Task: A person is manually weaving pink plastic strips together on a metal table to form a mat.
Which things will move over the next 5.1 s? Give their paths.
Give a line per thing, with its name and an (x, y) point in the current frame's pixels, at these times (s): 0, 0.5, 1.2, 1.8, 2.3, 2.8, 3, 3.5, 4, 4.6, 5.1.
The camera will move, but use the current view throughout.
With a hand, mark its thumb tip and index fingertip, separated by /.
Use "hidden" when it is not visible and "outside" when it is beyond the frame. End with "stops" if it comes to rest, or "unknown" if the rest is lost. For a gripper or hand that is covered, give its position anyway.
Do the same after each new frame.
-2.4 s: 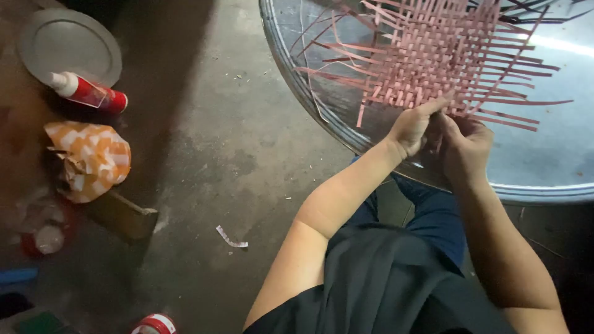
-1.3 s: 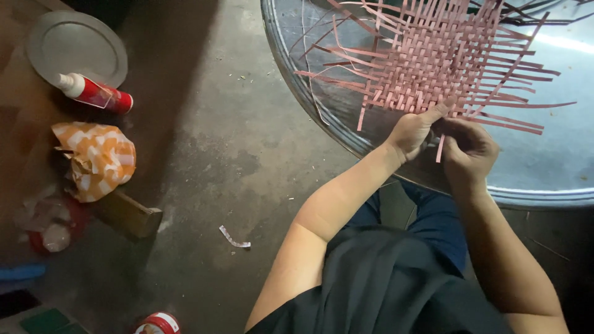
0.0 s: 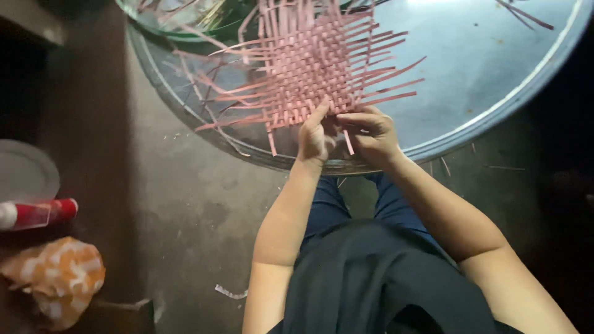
pink woven plastic strip mat: (308, 71) (288, 77) stops
left hand: (331, 99)/(334, 102) (313, 106)/(318, 107) (311, 110)/(313, 117) (307, 112)/(311, 120) (303, 115)/(309, 114) (306, 112)/(312, 110) (303, 111)/(308, 110) (303, 110)/(313, 116) stops
right hand: (349, 133)/(341, 115) (324, 134)/(324, 122) (327, 107)/(316, 116) (329, 106)/(323, 117) (320, 111)/(317, 117) (319, 111)/(317, 116) (318, 114)/(318, 121) stops

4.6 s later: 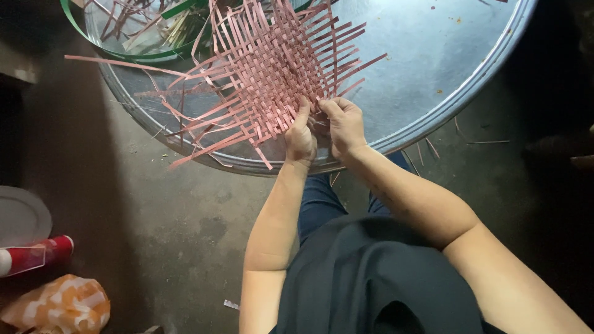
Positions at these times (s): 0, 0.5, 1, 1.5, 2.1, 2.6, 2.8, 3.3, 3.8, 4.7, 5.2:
left hand: (304, 97)/(314, 99) (303, 94)/(314, 95) (304, 93)/(314, 94) (303, 93)/(312, 94) (303, 93)/(310, 94) (303, 95)/(309, 96) (303, 95)/(309, 96) (301, 95)/(306, 96) (299, 99)/(301, 97) (299, 99)/(313, 102) (305, 94)/(320, 105)

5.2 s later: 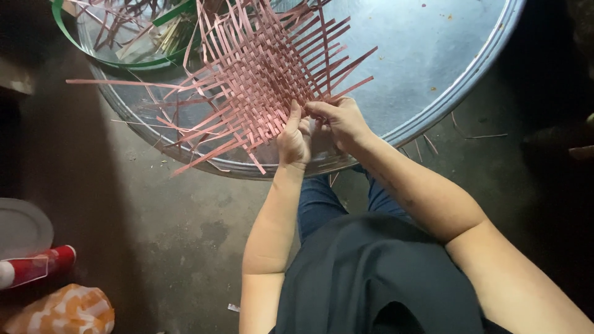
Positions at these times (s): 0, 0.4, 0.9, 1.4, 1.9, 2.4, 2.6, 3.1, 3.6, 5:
left hand: (297, 96)/(314, 106) (300, 91)/(312, 117) (304, 93)/(309, 113) (304, 107)/(312, 121) (309, 107)/(306, 103) (302, 115)/(296, 109) (302, 110)/(297, 102) (300, 107)/(318, 105) (304, 113)/(312, 112) (298, 102)/(318, 106)
right hand: (302, 105)/(308, 109) (309, 105)/(315, 111) (310, 102)/(315, 111) (315, 122)/(313, 117) (319, 109)/(320, 105) (321, 106)/(325, 106) (317, 108)/(317, 110) (317, 107)/(318, 116) (317, 103)/(317, 114) (319, 81)/(317, 77)

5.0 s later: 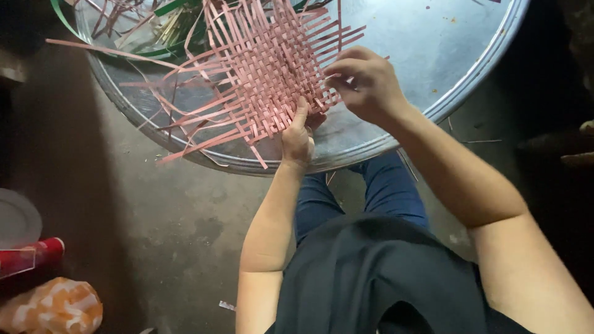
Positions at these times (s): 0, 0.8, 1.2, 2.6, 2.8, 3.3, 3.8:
left hand: (302, 99)/(320, 105) (302, 101)/(310, 86) (303, 109)/(315, 100) (316, 107)/(311, 94) (311, 107)/(300, 93) (311, 114)/(310, 105) (312, 108)/(312, 98)
right hand: (327, 79)/(326, 75) (320, 97)/(304, 81) (318, 99)/(315, 99) (318, 95)/(312, 91) (319, 94)/(314, 93) (316, 91)/(311, 93) (317, 88)/(316, 96)

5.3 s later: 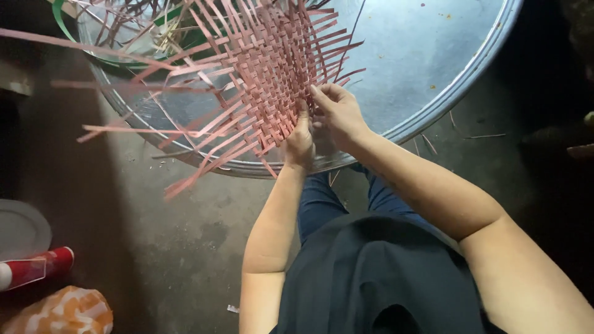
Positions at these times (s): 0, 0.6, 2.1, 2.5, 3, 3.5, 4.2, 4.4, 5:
pink woven plastic strip mat: (271, 74) (279, 74) (270, 75) (271, 77) (271, 76) (262, 79) stops
left hand: (314, 97)/(329, 100) (308, 101)/(308, 96) (297, 107)/(297, 99) (294, 111)/(292, 102) (297, 103)/(293, 94) (293, 106)/(296, 105) (293, 109)/(296, 107) (292, 110)/(295, 108) (290, 115)/(294, 111)
right hand: (310, 87)/(309, 96) (312, 88)/(310, 100) (308, 100)/(309, 102) (308, 100)/(310, 104) (308, 94)/(307, 102) (316, 102)/(327, 113) (293, 98)/(297, 93) (293, 100)/(297, 97) (296, 96)/(299, 100)

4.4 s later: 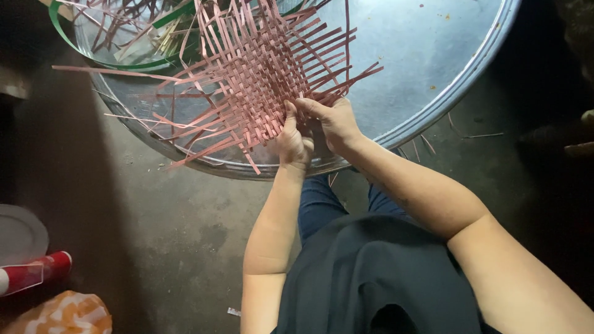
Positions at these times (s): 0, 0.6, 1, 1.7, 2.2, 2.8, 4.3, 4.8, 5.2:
pink woven plastic strip mat: (262, 82) (262, 83) (265, 84) (264, 80) (263, 80) (267, 79) (316, 92) (324, 89) (327, 89)
left hand: (292, 111)/(296, 109) (291, 116)/(295, 112) (292, 104)/(292, 102) (299, 107)/(305, 95) (301, 103)/(301, 89) (305, 104)/(302, 90) (344, 83)/(349, 69) stops
right hand: (293, 101)/(298, 98) (297, 97)/(300, 101) (322, 112)/(323, 109) (299, 92)/(297, 84) (302, 83)/(304, 82) (303, 78)/(306, 79) (361, 95)/(367, 88) (351, 105)/(361, 93) (386, 84)/(393, 70)

